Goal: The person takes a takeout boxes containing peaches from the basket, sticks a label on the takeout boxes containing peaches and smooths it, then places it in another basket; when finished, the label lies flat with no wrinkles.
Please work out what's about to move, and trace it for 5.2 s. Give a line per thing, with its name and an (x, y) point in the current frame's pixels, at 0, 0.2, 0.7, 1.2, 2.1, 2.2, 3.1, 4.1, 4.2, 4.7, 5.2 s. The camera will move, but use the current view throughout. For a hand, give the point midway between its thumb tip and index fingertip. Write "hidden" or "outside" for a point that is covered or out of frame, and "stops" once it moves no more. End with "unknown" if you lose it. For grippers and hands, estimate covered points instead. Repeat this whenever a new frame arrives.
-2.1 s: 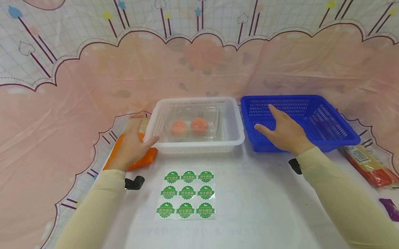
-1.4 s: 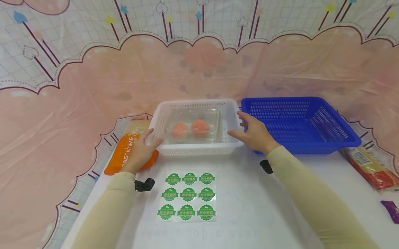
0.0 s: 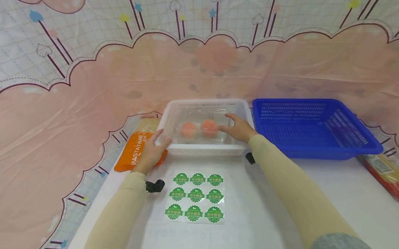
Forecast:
clear plastic takeout box with peaches: (202, 125) (202, 125) (202, 125) (201, 125) (207, 121) (209, 120) (227, 118) (258, 143) (262, 146) (272, 161) (277, 176)
right hand: (218, 121) (217, 121) (216, 122) (215, 121) (224, 111) (227, 110) (253, 109) (290, 138) (293, 142) (310, 159) (314, 173)

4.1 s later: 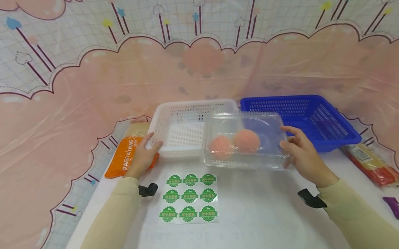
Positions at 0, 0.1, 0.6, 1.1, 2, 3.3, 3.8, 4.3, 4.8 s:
clear plastic takeout box with peaches: (246, 140) (249, 143) (260, 157) (265, 171) (265, 179) (261, 174) stops
left hand: (153, 136) (153, 136) (153, 136) (153, 136) (153, 136) (153, 136) (153, 136) (153, 136) (147, 141)
right hand: (275, 134) (279, 137) (295, 153) (299, 166) (292, 172) (287, 165) (287, 165) (289, 165) (296, 162)

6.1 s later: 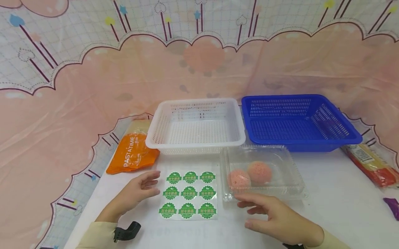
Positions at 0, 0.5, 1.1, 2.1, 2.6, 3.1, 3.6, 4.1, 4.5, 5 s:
sheet of green labels: (189, 195) (189, 195) (189, 195) (184, 197) (182, 193) (181, 190) (184, 190) stops
round green label sticker: (174, 178) (174, 178) (174, 178) (168, 177) (165, 173) (164, 170) (166, 169) (170, 170) stops
left hand: (158, 180) (159, 182) (162, 184) (161, 181) (161, 175) (159, 172) (162, 171) (166, 170) stops
right hand: (235, 208) (216, 222) (209, 221) (206, 218) (205, 218) (202, 223) (194, 201) (185, 187) (181, 179) (177, 179)

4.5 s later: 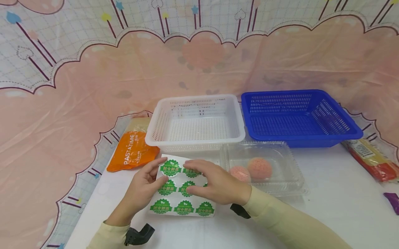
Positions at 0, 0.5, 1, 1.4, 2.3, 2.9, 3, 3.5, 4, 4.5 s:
round green label sticker: (171, 168) (172, 169) (174, 170) (174, 169) (196, 166) (216, 163) (222, 161) (243, 159) (257, 159) (258, 159)
right hand: (180, 177) (177, 176) (173, 177) (173, 175) (193, 168) (211, 163) (217, 162) (237, 159) (249, 159) (253, 159)

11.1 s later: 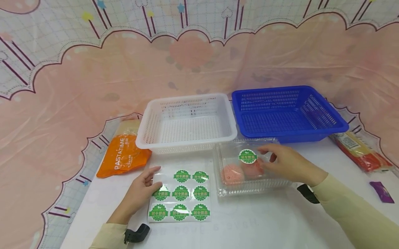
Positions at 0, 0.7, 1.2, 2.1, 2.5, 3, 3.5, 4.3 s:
clear plastic takeout box with peaches: (254, 167) (254, 167) (254, 167) (254, 167) (254, 166) (255, 166) (255, 167) (262, 170)
round green label sticker: (247, 156) (247, 156) (247, 156) (247, 156) (247, 156) (247, 156) (248, 156) (256, 159)
left hand: (157, 174) (152, 170) (156, 158) (177, 157) (193, 162) (213, 169) (217, 167) (223, 171)
right hand: (254, 158) (270, 155) (276, 157) (277, 158) (277, 157) (277, 158) (277, 158) (288, 163)

